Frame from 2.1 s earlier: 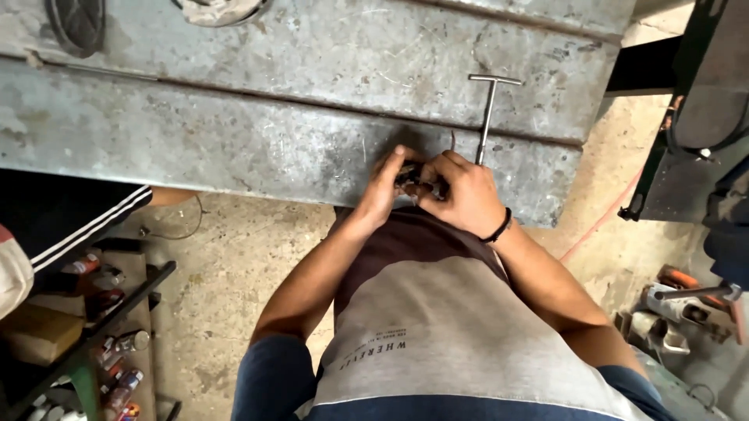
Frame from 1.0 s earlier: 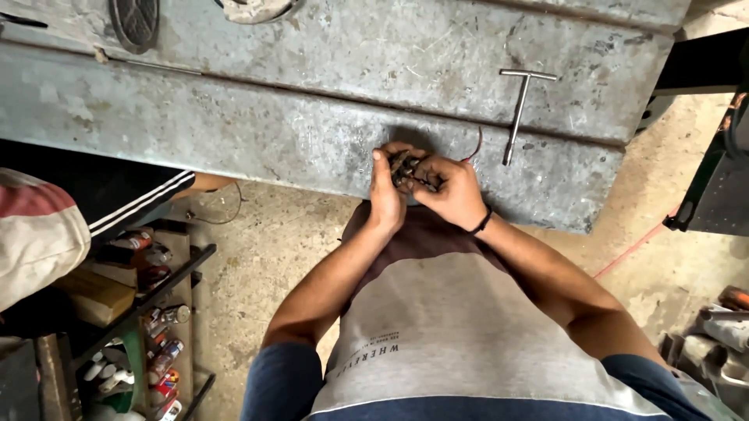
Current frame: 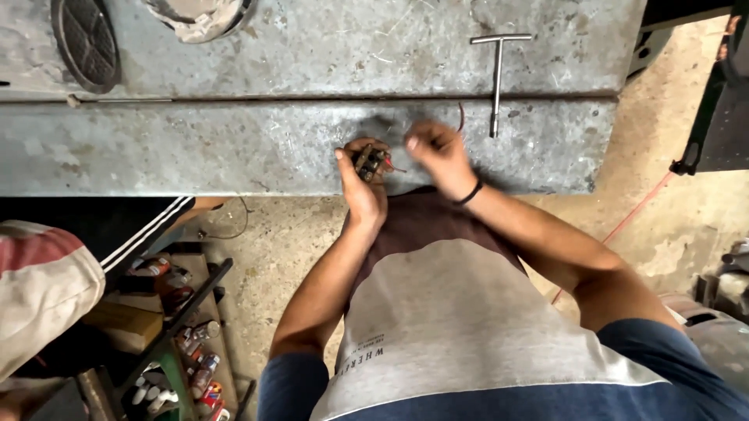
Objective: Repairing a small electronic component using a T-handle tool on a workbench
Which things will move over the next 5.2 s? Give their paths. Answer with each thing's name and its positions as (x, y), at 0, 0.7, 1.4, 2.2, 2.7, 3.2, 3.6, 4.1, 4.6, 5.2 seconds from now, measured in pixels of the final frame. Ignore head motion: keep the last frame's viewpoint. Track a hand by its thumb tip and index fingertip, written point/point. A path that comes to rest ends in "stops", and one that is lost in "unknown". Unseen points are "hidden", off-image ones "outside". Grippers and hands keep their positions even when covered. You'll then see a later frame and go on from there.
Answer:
small dark terminal block: (370, 163) (380, 165) (382, 176) (383, 176) (373, 181) (377, 178) (381, 180) (369, 177) (366, 160) (369, 166)
left hand: (336, 152)/(370, 142) (355, 148)/(383, 145) (359, 149)/(388, 143) (349, 154)/(389, 151) (345, 160)/(383, 158) (355, 154)/(389, 150) (358, 154)/(388, 151) (351, 153)/(385, 149) (334, 142)/(358, 135) (329, 151)/(360, 142)
right hand: (404, 134)/(404, 130) (406, 162)/(390, 151) (385, 177)/(371, 149) (396, 182)/(394, 161) (416, 146)/(420, 139) (378, 191)/(378, 184) (378, 193)/(378, 186) (371, 191)/(367, 184) (366, 165)/(367, 154) (371, 163)/(376, 159)

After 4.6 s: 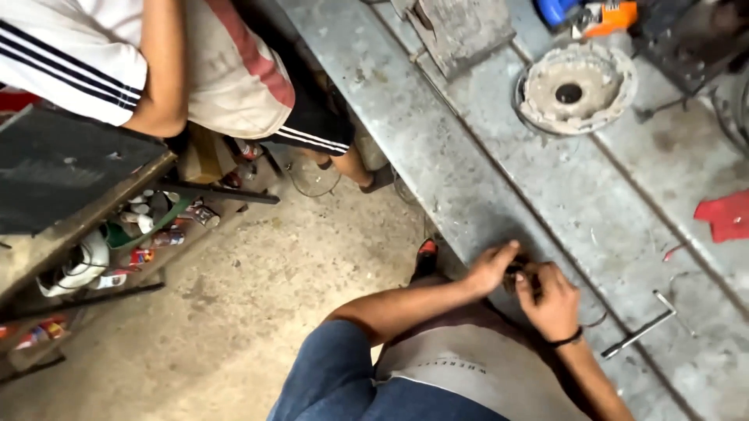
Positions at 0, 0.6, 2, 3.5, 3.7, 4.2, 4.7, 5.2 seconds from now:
small dark terminal block: (517, 274) (527, 281) (530, 285) (545, 290) (542, 296) (531, 278) (535, 284) (532, 290)
metal T-handle socket wrench: (640, 333) (640, 333) (640, 333) (640, 333) (640, 333) (660, 334) (671, 339) (614, 330)
left hand: (515, 242)/(522, 255) (529, 248)/(534, 262) (546, 248)/(548, 274) (550, 270)/(541, 292) (560, 269)/(559, 297) (539, 258)/(546, 269) (545, 263)/(550, 280) (542, 276)/(547, 279)
right hand: (518, 277)/(525, 272) (528, 280)/(532, 282) (528, 297)/(545, 289) (546, 292)/(555, 290) (596, 296)/(589, 290) (618, 319)/(641, 343) (630, 330)/(633, 326) (572, 315)/(587, 317)

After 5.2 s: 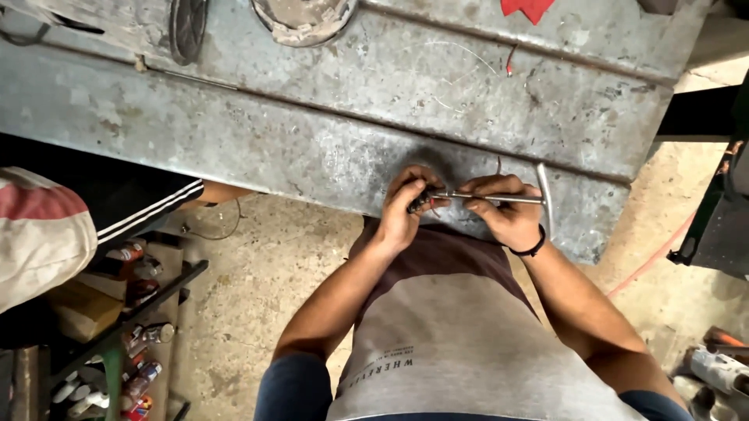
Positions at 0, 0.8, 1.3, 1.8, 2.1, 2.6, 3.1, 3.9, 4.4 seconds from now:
small dark terminal block: (424, 199) (415, 209) (413, 201) (388, 188) (406, 188) (421, 174) (417, 167) (426, 164) (417, 158)
metal T-handle socket wrench: (494, 198) (494, 223) (475, 206) (441, 185) (446, 205) (461, 160) (457, 159) (460, 148) (440, 146)
left hand: (421, 181)/(430, 177) (423, 209)/(433, 184) (414, 188)/(428, 184) (386, 179)/(397, 173) (405, 165)/(420, 176) (415, 162)/(424, 159) (408, 156)/(418, 153) (417, 149)/(429, 148) (406, 139)/(418, 141)
right hand: (463, 201)/(475, 192) (463, 229)/(482, 230) (456, 210)/(462, 211) (470, 180)/(466, 171) (474, 190)/(463, 187) (501, 124)/(520, 122) (478, 131)/(477, 136) (481, 136)/(480, 126) (461, 137)/(475, 84)

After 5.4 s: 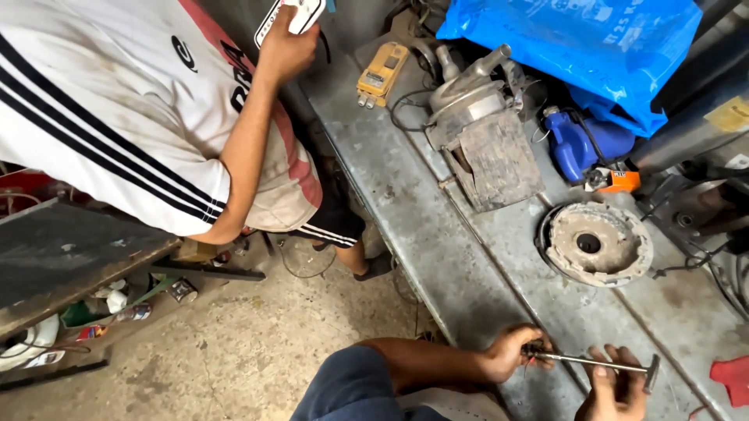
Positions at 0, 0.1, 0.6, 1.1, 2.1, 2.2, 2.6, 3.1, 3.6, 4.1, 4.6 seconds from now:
small dark terminal block: (532, 350) (534, 350) (537, 356) (537, 366) outside (567, 420) (553, 413) (549, 413) (552, 407) (556, 419) (561, 420)
metal T-handle socket wrench: (594, 363) (596, 364) (603, 377) (610, 399) outside outside outside outside outside stops
left hand: (541, 331)/(547, 341) (541, 330)/(549, 341) (544, 337)/(553, 350) (546, 346)/(555, 362) (578, 401)/(590, 417) (575, 401)/(586, 417) (563, 396)/(570, 406) (560, 395)/(568, 405) stops
right hand: (598, 366)/(622, 352) (607, 365)/(615, 357) (613, 380)/(622, 366) (617, 401)/(642, 384) outside outside outside/(634, 413) (626, 418)/(626, 407) (568, 419)/outside outside outside

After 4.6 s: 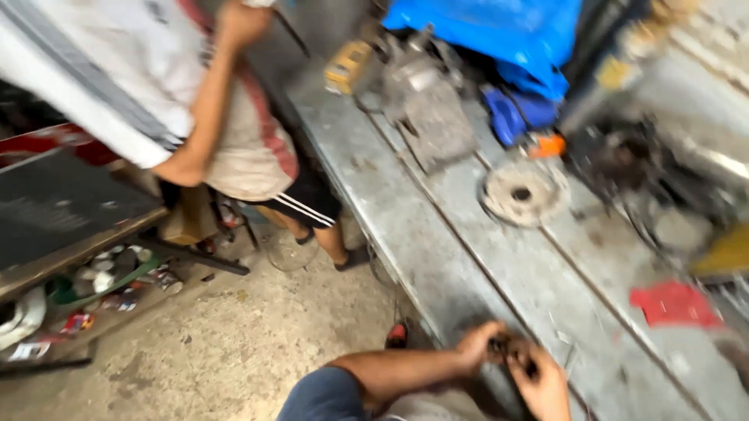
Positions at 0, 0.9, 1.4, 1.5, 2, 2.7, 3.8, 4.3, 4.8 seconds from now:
left hand: (500, 326)/(510, 332) (505, 330)/(507, 341) (497, 323)/(501, 337) (497, 322)/(505, 342) stops

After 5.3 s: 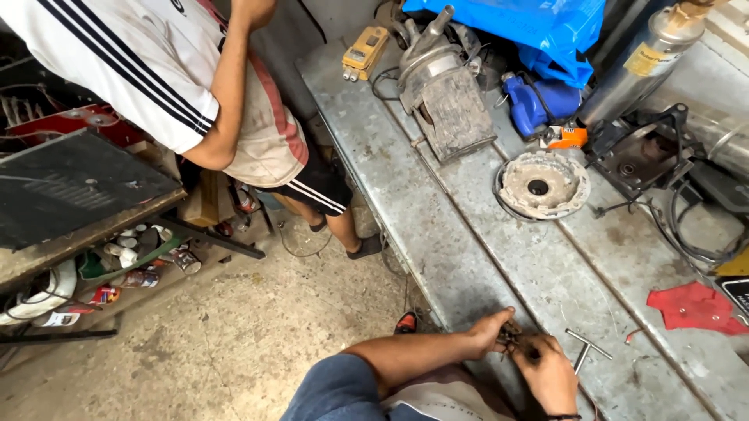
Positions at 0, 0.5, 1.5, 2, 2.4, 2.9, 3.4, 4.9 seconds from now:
small dark terminal block: (510, 336) (511, 333) (502, 340) (501, 339) (489, 335) (479, 319) (496, 335) (477, 324)
left hand: (513, 308)/(517, 325) (509, 307)/(517, 327) (503, 311)/(512, 335) (500, 313)/(510, 335) (491, 306)/(502, 330) (480, 292)/(492, 315) (489, 307)/(501, 331) (483, 303)/(491, 315)
right hand: (514, 351)/(521, 341) (512, 346)/(513, 346) (509, 351)/(510, 351) (509, 351)/(517, 344) (523, 361)/(529, 355) (528, 363)/(533, 357) (513, 346)/(518, 337) (510, 334)/(516, 332)

